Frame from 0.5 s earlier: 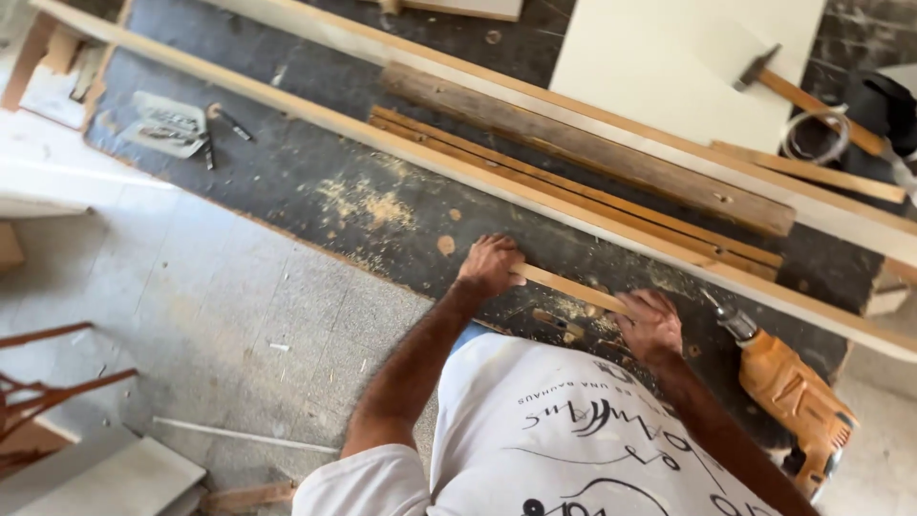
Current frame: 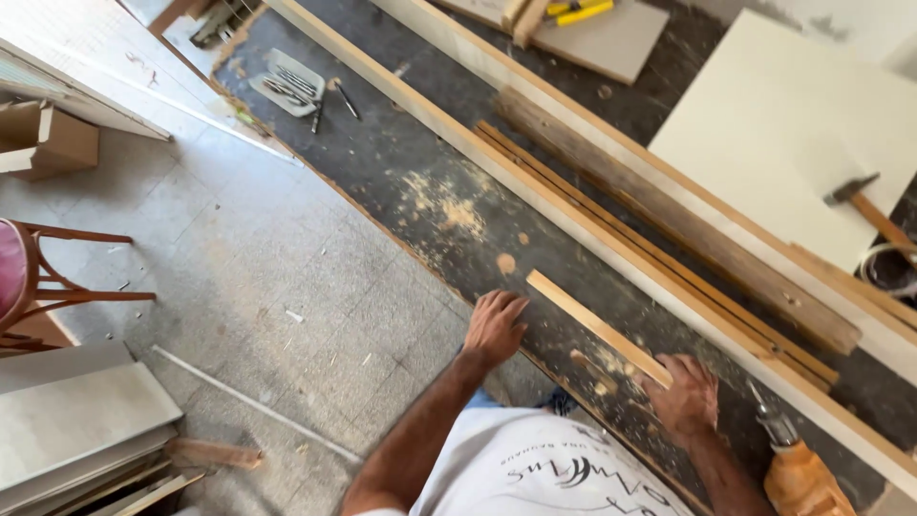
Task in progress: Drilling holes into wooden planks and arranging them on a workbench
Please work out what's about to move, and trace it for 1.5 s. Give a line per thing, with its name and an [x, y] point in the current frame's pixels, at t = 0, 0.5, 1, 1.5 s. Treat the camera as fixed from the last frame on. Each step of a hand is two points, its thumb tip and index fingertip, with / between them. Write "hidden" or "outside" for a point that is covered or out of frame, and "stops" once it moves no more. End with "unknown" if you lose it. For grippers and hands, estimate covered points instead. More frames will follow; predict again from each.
dark metal drill bit: [347, 100] [347, 100] [347, 100] [337, 84]
left hand: [525, 326]/[528, 299] [386, 315]/[389, 301] [276, 294]/[276, 288] [225, 174]/[221, 163]
right hand: [641, 378]/[655, 358] [469, 313]/[471, 304] [343, 137]/[350, 129] [342, 93]/[349, 92]

